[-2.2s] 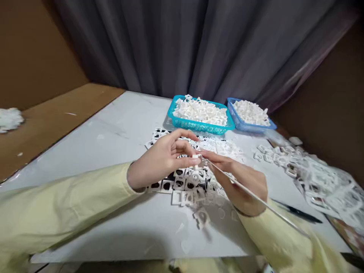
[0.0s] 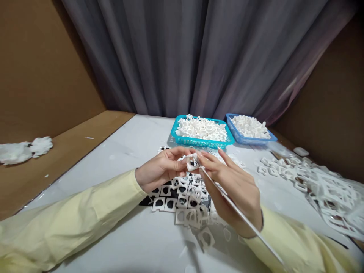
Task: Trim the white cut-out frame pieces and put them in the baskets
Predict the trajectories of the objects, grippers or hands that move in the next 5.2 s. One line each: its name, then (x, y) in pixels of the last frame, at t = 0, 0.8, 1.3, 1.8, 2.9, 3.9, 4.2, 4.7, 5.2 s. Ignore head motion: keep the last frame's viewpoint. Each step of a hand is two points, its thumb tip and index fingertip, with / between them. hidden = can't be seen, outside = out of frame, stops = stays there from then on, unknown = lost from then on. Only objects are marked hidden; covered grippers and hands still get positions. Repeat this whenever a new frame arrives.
white-handled craft knife: (236, 210) (281, 165) (324, 145) outside (271, 177) (271, 200) (257, 205) (262, 184) (295, 164)
small white cut-out frame piece: (192, 162) (194, 144) hidden hidden hidden hidden hidden hidden hidden
small white cut-out frame piece: hidden hidden hidden hidden (197, 152) (198, 164) (198, 171) (193, 171) (192, 167)
left hand: (193, 164)/(193, 157) (197, 139)/(195, 139) (193, 113)/(191, 111) (173, 151)/(174, 148) (198, 156)/(194, 150) (202, 157)/(198, 156) (208, 161)/(205, 156) (204, 160)/(205, 154) (201, 156)/(204, 163)
right hand: (208, 176)/(200, 182) (243, 145)/(239, 150) unknown

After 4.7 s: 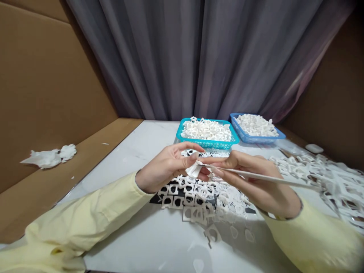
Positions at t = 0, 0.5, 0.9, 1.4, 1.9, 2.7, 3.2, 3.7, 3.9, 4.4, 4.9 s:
white-handled craft knife: (256, 176) (283, 156) (268, 184) (262, 198) (261, 202) (252, 209) (233, 211) (243, 187) (269, 183) (265, 193) (266, 200)
left hand: (203, 157)/(205, 152) (201, 154)/(205, 160) (202, 154)/(206, 161) (201, 154)/(206, 164) (200, 155)/(207, 163) (201, 156)/(209, 160) (200, 155)/(203, 162) (203, 162)/(207, 169) (201, 159)/(206, 167) (203, 160)/(211, 167) (202, 160)/(213, 166)
right hand: (219, 174)/(232, 184) (235, 154)/(231, 153) (221, 175)/(223, 174) (222, 176)/(223, 188) (220, 177)/(221, 188) (218, 179)/(214, 189) (216, 177)/(201, 173) (221, 165)/(214, 170) (224, 170)/(229, 180) (223, 181)/(224, 191) (223, 181)/(225, 193)

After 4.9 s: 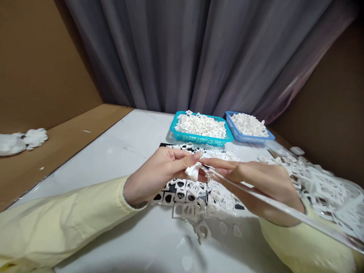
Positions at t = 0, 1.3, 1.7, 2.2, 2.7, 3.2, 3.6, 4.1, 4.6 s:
white-handled craft knife: (270, 202) (265, 186) (272, 191) (264, 193) (276, 193) (305, 169) (244, 167) (235, 173) (228, 178)
small white cut-out frame piece: (194, 170) (194, 171) (194, 169) (199, 167) (204, 164) (199, 172) (200, 168) (201, 159) (198, 164)
left hand: (203, 157)/(214, 164) (203, 159)/(213, 167) (203, 157)/(205, 166) (209, 165)/(206, 162) (209, 165)/(205, 160) (206, 167)/(196, 164) (206, 164)/(197, 163) (207, 163)/(198, 162) (187, 168)/(204, 169)
right hand: (224, 180)/(227, 193) (219, 170)/(224, 181) (225, 179)/(239, 192) (212, 183)/(218, 192) (221, 173)/(224, 184) (247, 159)/(254, 163) (231, 157)/(221, 148) unknown

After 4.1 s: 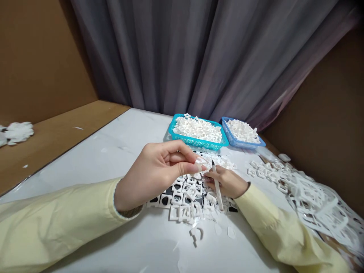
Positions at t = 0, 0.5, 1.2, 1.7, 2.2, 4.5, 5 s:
white-handled craft knife: (231, 179) (224, 183) (273, 209) (267, 208) (265, 208) (258, 171) (277, 174)
pink-handled thread snips: (210, 178) (210, 176) (231, 173) (219, 179) (218, 178) (242, 153) (266, 156)
small white cut-out frame piece: (200, 164) (197, 169) (193, 154) (197, 161) (197, 160) (198, 108) hidden
left hand: (206, 168)/(196, 167) (185, 173)/(204, 175) (193, 158)/(191, 158) (198, 166)/(192, 165) (198, 165)/(194, 164) (204, 107)/(201, 104) (203, 106)/(195, 115)

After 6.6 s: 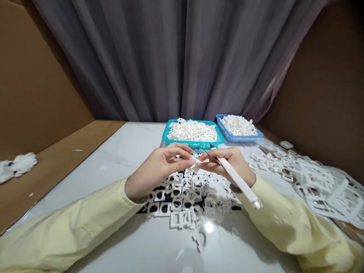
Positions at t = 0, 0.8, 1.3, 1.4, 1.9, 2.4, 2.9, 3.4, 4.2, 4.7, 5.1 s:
white-handled craft knife: (234, 176) (221, 167) (221, 163) (225, 157) (251, 145) (201, 178) (213, 177) (224, 175) (228, 152) (239, 170) (229, 169)
pink-handled thread snips: (213, 158) (208, 155) (207, 152) (211, 146) (236, 132) (192, 170) (204, 159) (209, 156) (208, 146) (208, 153) (203, 160)
small white cut-out frame piece: (195, 162) (192, 164) (188, 154) (179, 135) hidden hidden hidden hidden hidden hidden hidden
small white cut-out frame piece: hidden hidden hidden hidden hidden hidden (192, 156) (191, 156) (186, 163) stops
left hand: (196, 161)/(195, 164) (197, 164)/(197, 165) (191, 152)/(188, 154) (183, 136)/(179, 136) (179, 121)/(171, 124) (180, 156)/(160, 164) (190, 162)/(190, 161) (191, 158)/(191, 160) (188, 155)/(189, 163) (189, 158)/(190, 164) (186, 156)/(189, 163)
right hand: (199, 167)/(199, 165) (194, 164)/(205, 164) (194, 160)/(203, 159) (198, 153)/(208, 154) (221, 137)/(224, 139) (188, 171)/(188, 168) (201, 160)/(200, 154) (195, 159)/(198, 161) (202, 144)/(212, 152) (206, 158)/(217, 159) (201, 166)/(213, 167)

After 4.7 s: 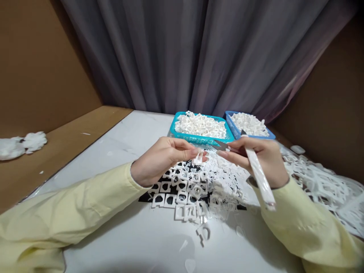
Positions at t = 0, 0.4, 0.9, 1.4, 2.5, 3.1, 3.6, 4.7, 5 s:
white-handled craft knife: (257, 171) (242, 168) (246, 151) (282, 165) (267, 195) (260, 204) (247, 220) (271, 192) (269, 196)
pink-handled thread snips: (229, 148) (218, 156) (213, 175) stops
small white cut-out frame piece: (198, 159) (196, 157) (199, 161) (201, 166) (200, 165) (199, 166) (199, 164) (202, 165) (202, 166)
left hand: (203, 152)/(204, 158) (200, 149)/(201, 157) (202, 155)/(202, 161) (207, 159)/(205, 167) (205, 158)/(215, 164) (206, 160)/(205, 169) (203, 156)/(208, 165) (205, 159)/(203, 167) (205, 160)/(203, 168)
right hand: (221, 154)/(231, 156) (212, 161)/(224, 165) (218, 148)/(211, 155) (230, 164)/(239, 169) (221, 172)/(227, 186) (219, 176)/(219, 180) (215, 178)/(214, 183) (222, 176)/(226, 181) (220, 175)/(227, 184)

